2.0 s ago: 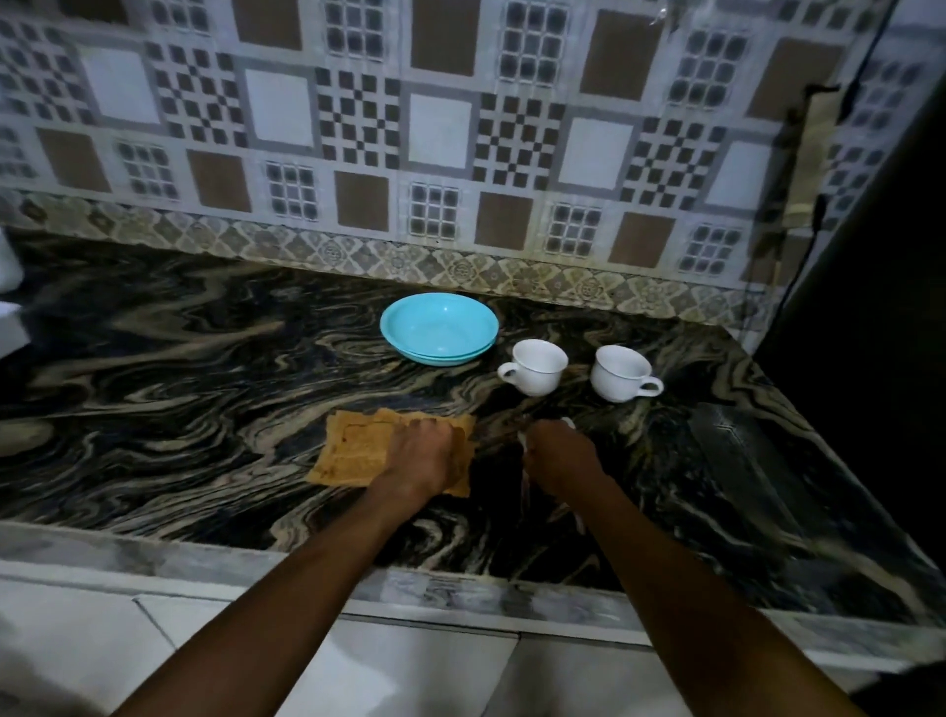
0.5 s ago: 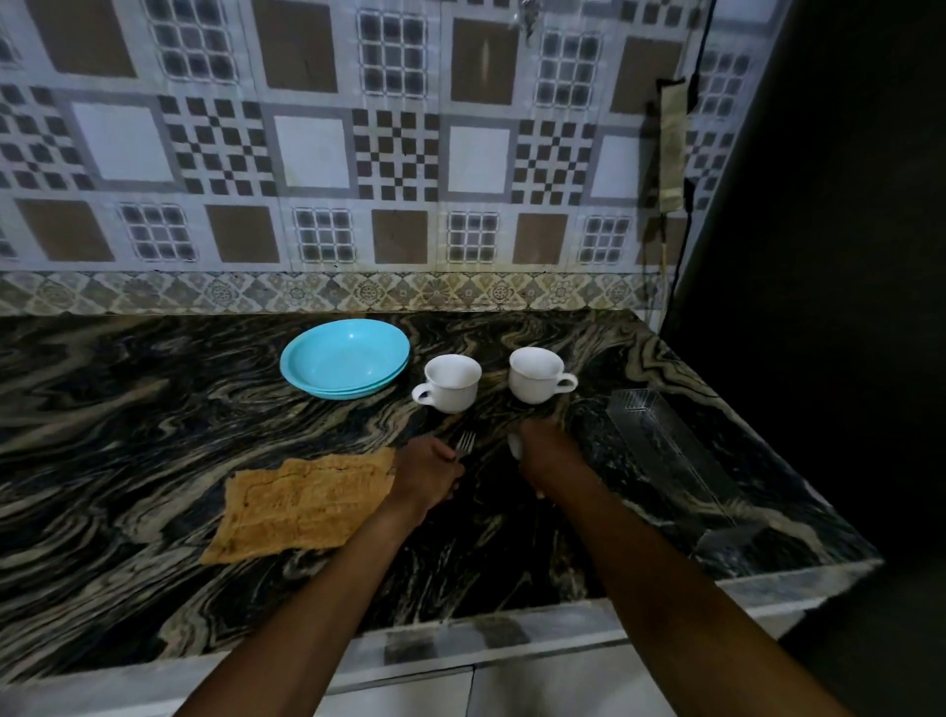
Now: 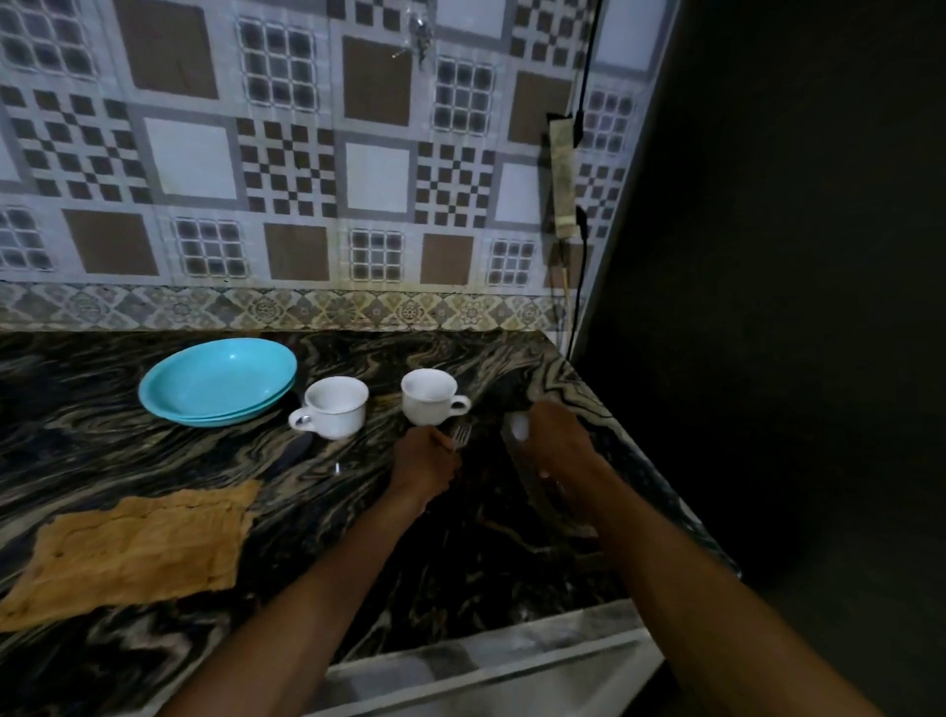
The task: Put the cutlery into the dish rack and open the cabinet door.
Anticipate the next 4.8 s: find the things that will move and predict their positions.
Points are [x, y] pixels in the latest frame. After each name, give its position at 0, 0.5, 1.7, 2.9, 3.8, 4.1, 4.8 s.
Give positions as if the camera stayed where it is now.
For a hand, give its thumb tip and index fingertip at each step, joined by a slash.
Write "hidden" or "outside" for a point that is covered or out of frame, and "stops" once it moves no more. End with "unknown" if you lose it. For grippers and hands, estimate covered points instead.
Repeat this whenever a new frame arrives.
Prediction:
metal spoon: [528, 446] [542, 465] [567, 484] [570, 487] [563, 476] stops
metal fork: [454, 445] [502, 437] hidden [562, 503] hidden hidden hidden
white cabinet door: [569, 690] [569, 690] [569, 690] [569, 690] [569, 690] [569, 690] outside
left hand: [451, 453]/[450, 458] [494, 454]/[497, 446] [552, 445]/[532, 450] [554, 458]/[544, 450] outside outside/[363, 713] outside
right hand: [522, 427]/[533, 428] [543, 460]/[539, 453] [558, 455]/[554, 456] [561, 449]/[552, 442] outside/[451, 695] outside/[450, 683] outside/[449, 699]

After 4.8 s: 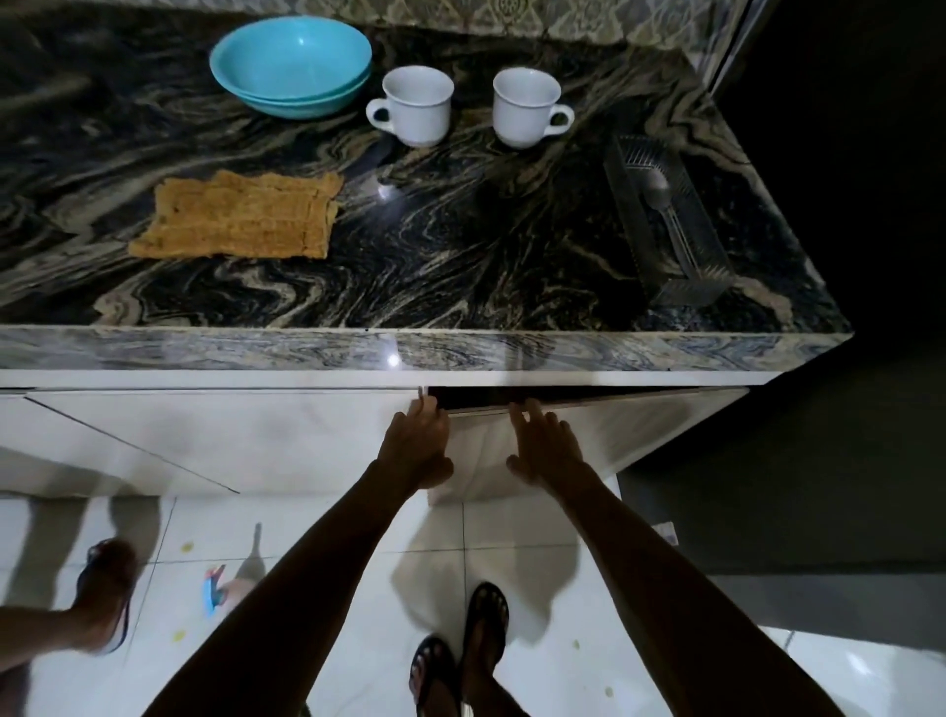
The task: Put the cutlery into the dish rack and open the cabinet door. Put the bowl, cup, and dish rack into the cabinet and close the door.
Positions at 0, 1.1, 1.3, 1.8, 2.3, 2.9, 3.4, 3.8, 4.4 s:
white cabinet door: [569, 436] [587, 476] [603, 483] [636, 491] [654, 480] [685, 446] stops
left hand: [437, 457]/[437, 419] outside outside outside outside [684, 640]/[630, 590] [399, 395]/[333, 335] [248, 176]/[177, 120] [214, 16]/[183, 13]
right hand: [509, 452]/[511, 393] [717, 687]/[683, 646] outside/[750, 659] [886, 714]/[843, 675] [936, 715]/[882, 663] [744, 617]/[731, 560] [468, 327]/[498, 264] [340, 119]/[395, 88] outside/[340, 5]

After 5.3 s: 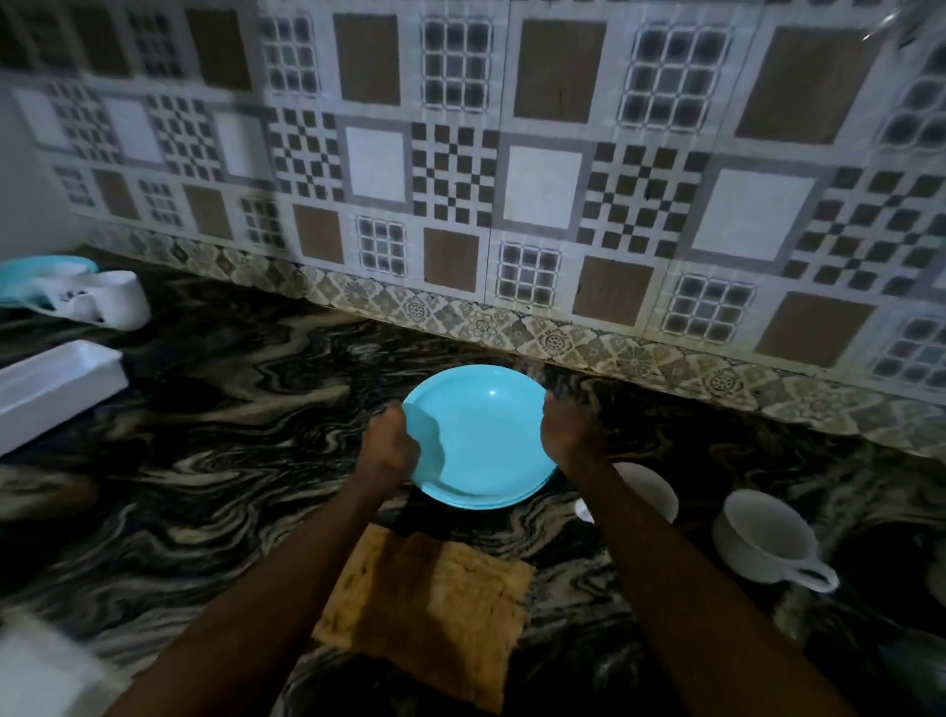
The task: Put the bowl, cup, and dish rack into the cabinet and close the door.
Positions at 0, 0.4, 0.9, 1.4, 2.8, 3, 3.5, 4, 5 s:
stacked turquoise bowls: [479, 436] [451, 593] outside outside outside outside outside outside outside
left hand: [407, 444]/[399, 426] [295, 638]/[305, 588] outside outside outside outside outside outside outside
right hand: [553, 404]/[550, 402] [579, 566]/[577, 545] outside outside outside outside outside outside outside

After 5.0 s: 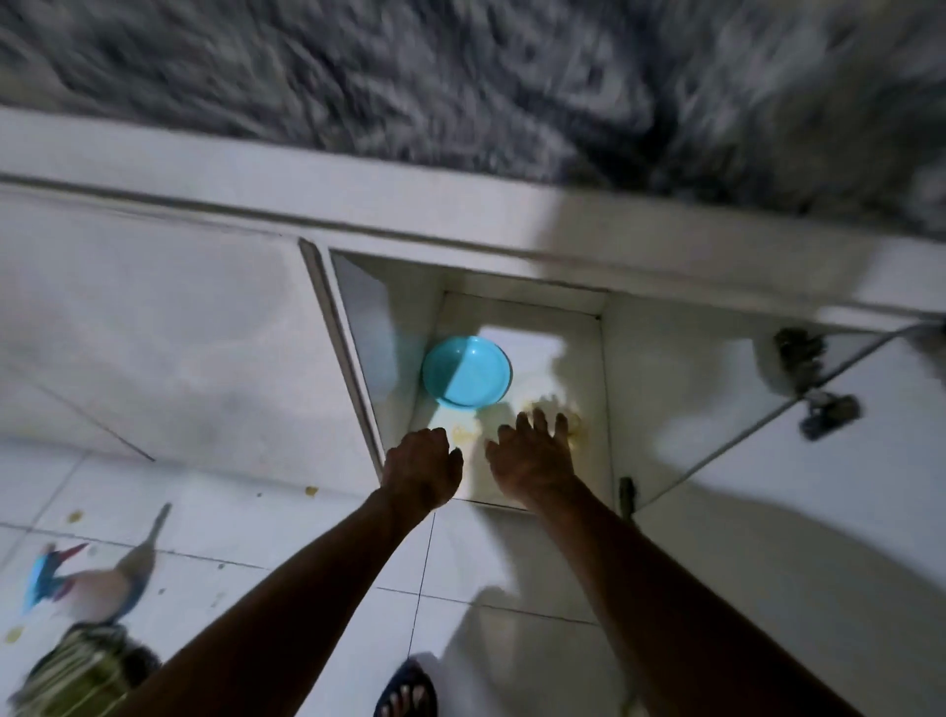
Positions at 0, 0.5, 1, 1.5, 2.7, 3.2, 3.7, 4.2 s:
white cup: outside outside outside outside outside outside outside [311, 314]
white cup: outside outside outside outside outside outside outside [577, 320]
left hand: [456, 442]/[438, 439] [566, 302]/[473, 293] unknown
right hand: [491, 439]/[506, 425] [618, 338]/[637, 324] unknown

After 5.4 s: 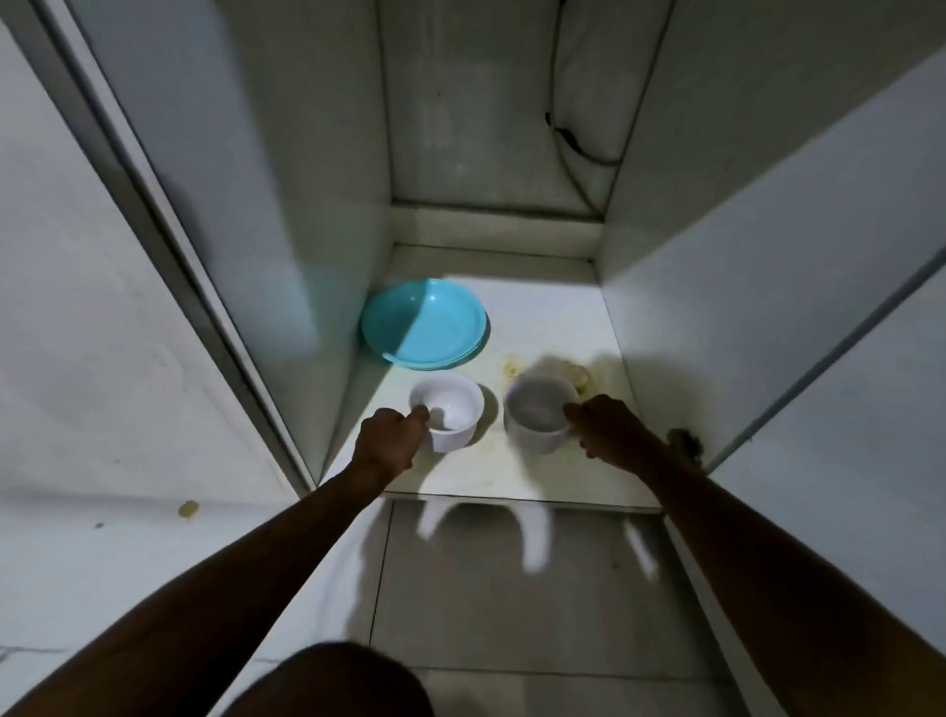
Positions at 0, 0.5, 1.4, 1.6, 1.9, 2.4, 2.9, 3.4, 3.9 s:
white cup: [446, 409] [496, 370] [514, 338] stops
white cup: [540, 411] [573, 366] [580, 339] stops
left hand: [425, 406]/[422, 437] [479, 362]/[474, 384] [512, 320]/[501, 353] [523, 315]/[503, 349] [515, 333]/[494, 357] [490, 303]/[465, 308] outside/[407, 35] unknown
right hand: [568, 403]/[574, 422] [594, 372]/[601, 384] [594, 343]/[602, 349] [594, 329]/[604, 345] [591, 326]/[611, 332] [522, 291]/[539, 285] [546, 20]/[553, 78] unknown

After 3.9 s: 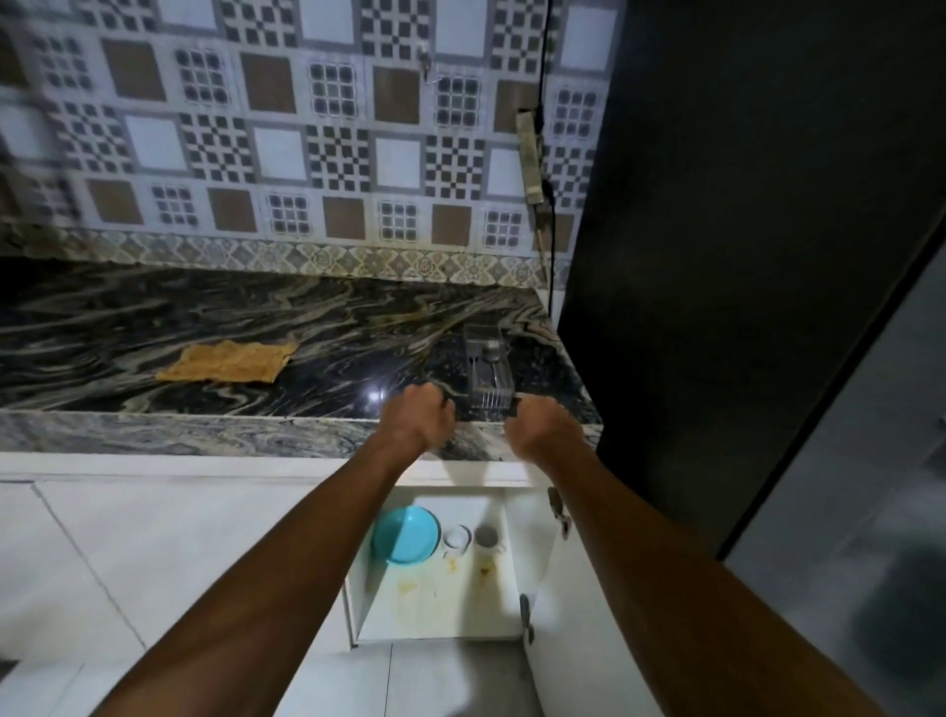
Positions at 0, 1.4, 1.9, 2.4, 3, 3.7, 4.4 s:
clear plastic dish rack: [489, 370] [522, 374] [506, 375] [479, 420] [445, 513] [429, 584] [440, 587]
metal spoon: [494, 365] [518, 370] [501, 371] [467, 417] [436, 506] [422, 580] [434, 585]
metal fork: hidden hidden hidden hidden [423, 527] [415, 596] [431, 598]
left hand: [448, 398]/[438, 408] [483, 330]/[487, 331] [455, 342]/[454, 343] [403, 403]/[400, 398] [365, 504]/[360, 498] [374, 582]/[374, 577] [399, 585]/[396, 581]
right hand: [517, 413]/[523, 409] [564, 396]/[579, 397] [568, 389]/[574, 391] [560, 413]/[563, 412] [528, 498]/[532, 489] [481, 573]/[484, 572] [479, 575]/[485, 578]

